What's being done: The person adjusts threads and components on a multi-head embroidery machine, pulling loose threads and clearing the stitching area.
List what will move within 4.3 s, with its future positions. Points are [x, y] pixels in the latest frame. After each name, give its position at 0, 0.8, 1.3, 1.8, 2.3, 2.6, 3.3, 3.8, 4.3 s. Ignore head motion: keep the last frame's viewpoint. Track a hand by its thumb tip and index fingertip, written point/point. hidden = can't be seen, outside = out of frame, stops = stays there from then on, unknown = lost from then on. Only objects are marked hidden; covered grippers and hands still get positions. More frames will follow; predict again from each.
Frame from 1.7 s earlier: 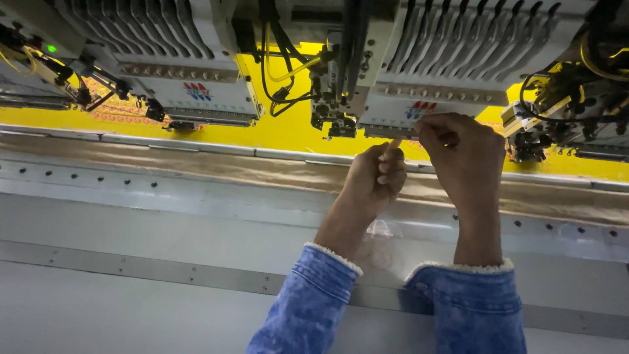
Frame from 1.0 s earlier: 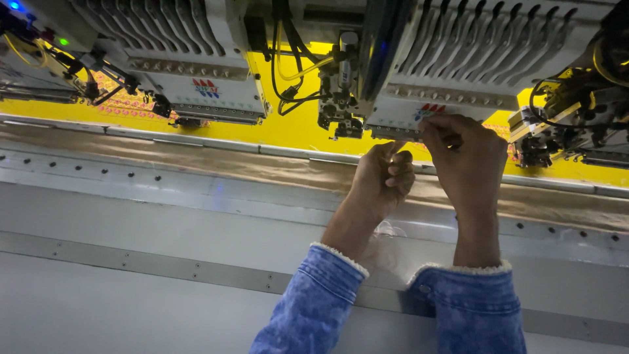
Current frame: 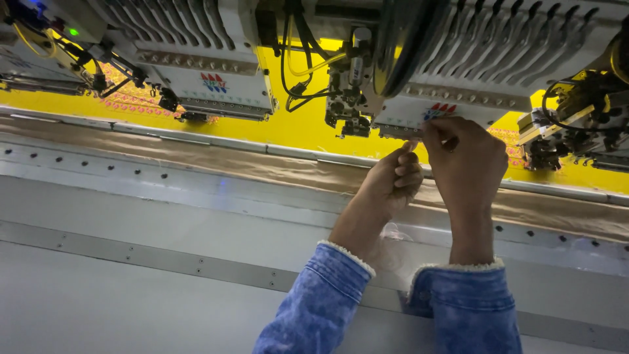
thin embroidery thread: [419, 137] [413, 138] [413, 138] [411, 139] [417, 146] [410, 145] [407, 145] [413, 147] [399, 184]
left hand: [409, 138]/[400, 156] [410, 140]/[402, 158] [405, 134]/[400, 152] [407, 140]/[405, 148] [406, 141]/[403, 152] [404, 142]/[400, 153] [404, 145]/[400, 153] [407, 143]/[408, 153] [413, 156]/[410, 154]
right hand: [431, 125]/[431, 125] [426, 134]/[425, 133] [426, 134]/[424, 133] [423, 134]/[422, 133] [428, 154]/[426, 155] [417, 147]/[416, 146] [414, 146]/[415, 146] [423, 149]/[415, 150] [415, 220]/[407, 199]

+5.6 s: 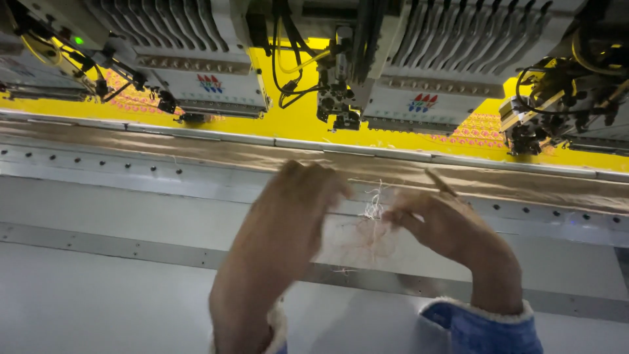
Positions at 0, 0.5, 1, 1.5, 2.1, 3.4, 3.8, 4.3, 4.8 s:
thin embroidery thread: [371, 202] [391, 189] [398, 188] [400, 203] [386, 185] [389, 151] [393, 151] [379, 189] [377, 177]
left hand: [303, 214]/[346, 201] [366, 188]/[376, 195] [383, 187]/[388, 200] [394, 183]/[412, 196] [388, 183]/[387, 178] [370, 138]/[375, 137] [382, 139]/[386, 154] [388, 165]/[389, 164] [382, 160]/[382, 162]
right hand: [386, 218]/[396, 230] [407, 193]/[407, 199] [406, 188]/[402, 189] [408, 301]/[394, 287] [383, 159]/[376, 173] [406, 156]/[404, 151] [407, 159]/[402, 153] [380, 234]/[369, 218] [382, 184]/[375, 187]

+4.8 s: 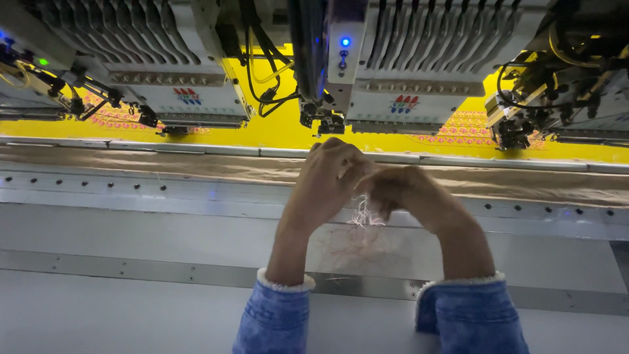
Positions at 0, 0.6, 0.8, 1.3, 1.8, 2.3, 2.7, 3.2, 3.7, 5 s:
thin embroidery thread: [362, 182] [372, 159] [372, 158] [375, 158] [374, 159] [374, 164] [375, 164] [374, 164] [362, 158] [368, 148]
left hand: [364, 166]/[365, 167] [363, 150]/[372, 168] [357, 147]/[367, 156] [363, 150]/[368, 158] [373, 153]/[375, 154] [374, 147]/[371, 196] [372, 156]/[375, 175] [368, 160]/[368, 175] [341, 137]/[348, 160] [343, 137]/[350, 157]
right hand: [368, 188]/[362, 192] [384, 167]/[376, 162] [382, 165]/[374, 157] [387, 166]/[380, 158] [382, 163]/[375, 154] [383, 169]/[375, 167] [384, 166]/[375, 159] [385, 169]/[377, 163] [387, 164]/[379, 159] [394, 147]/[395, 141]

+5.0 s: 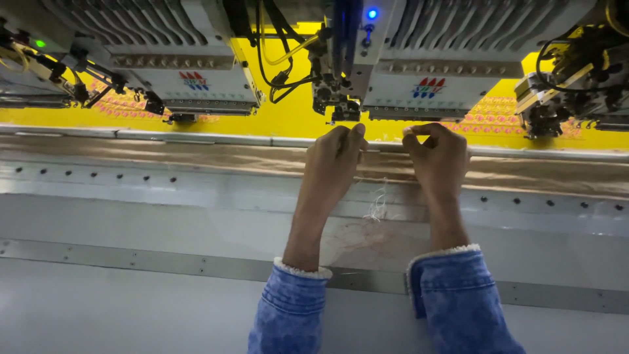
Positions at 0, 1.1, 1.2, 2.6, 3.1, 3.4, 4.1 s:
thin embroidery thread: [385, 137] [383, 133] [382, 133] [382, 131] [384, 132] [379, 167] [393, 191]
left hand: [360, 124]/[367, 146] [358, 125]/[364, 144] [357, 124]/[364, 144] [353, 125]/[361, 144] [357, 127]/[364, 143] [369, 137]/[375, 143] [370, 204]/[385, 215]
right hand: [412, 135]/[413, 129] [409, 131]/[411, 124] [410, 130]/[411, 122] [411, 129]/[412, 121] [411, 128]/[412, 121] [401, 195]/[386, 189] [402, 270]/[391, 149]

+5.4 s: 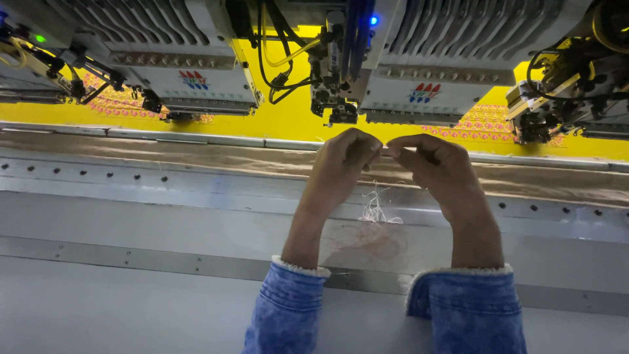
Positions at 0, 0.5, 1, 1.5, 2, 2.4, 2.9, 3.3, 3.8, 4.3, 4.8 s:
thin embroidery thread: [384, 148] [383, 148] [378, 143] [386, 149] [386, 150] [389, 148] [385, 148] [384, 147] [383, 142] [379, 136] [378, 132]
left hand: [374, 143]/[379, 146] [377, 151]/[385, 143] [356, 125]/[365, 138] [378, 139]/[384, 161] [378, 133]/[384, 171] [378, 147]/[386, 150] [372, 138]/[385, 152] [367, 127]/[377, 151] [359, 120]/[369, 145] [349, 117]/[360, 141] [346, 115]/[358, 137]
right hand: [397, 154]/[392, 142] [380, 175]/[373, 143] [404, 152]/[396, 147] [396, 155]/[387, 144] [399, 154]/[393, 144] [399, 153]/[392, 144] [398, 154]/[389, 145] [401, 153]/[393, 143] [404, 150]/[407, 145] [405, 139]/[409, 136] [404, 137]/[408, 135]

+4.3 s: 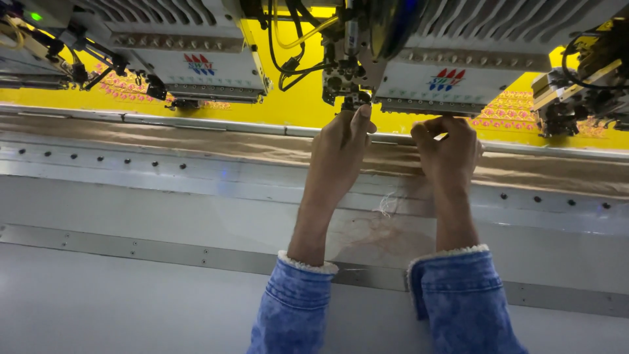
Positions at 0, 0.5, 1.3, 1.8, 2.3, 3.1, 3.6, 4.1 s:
thin embroidery thread: [393, 126] [392, 123] [392, 119] [390, 119] [390, 119] [390, 123] [399, 137] [414, 124]
left hand: [363, 106]/[373, 131] [361, 104]/[372, 127] [358, 104]/[370, 128] [361, 106]/[369, 130] [362, 107]/[369, 129] [366, 125]/[370, 129] [388, 146]/[391, 140] [397, 113]/[409, 110]

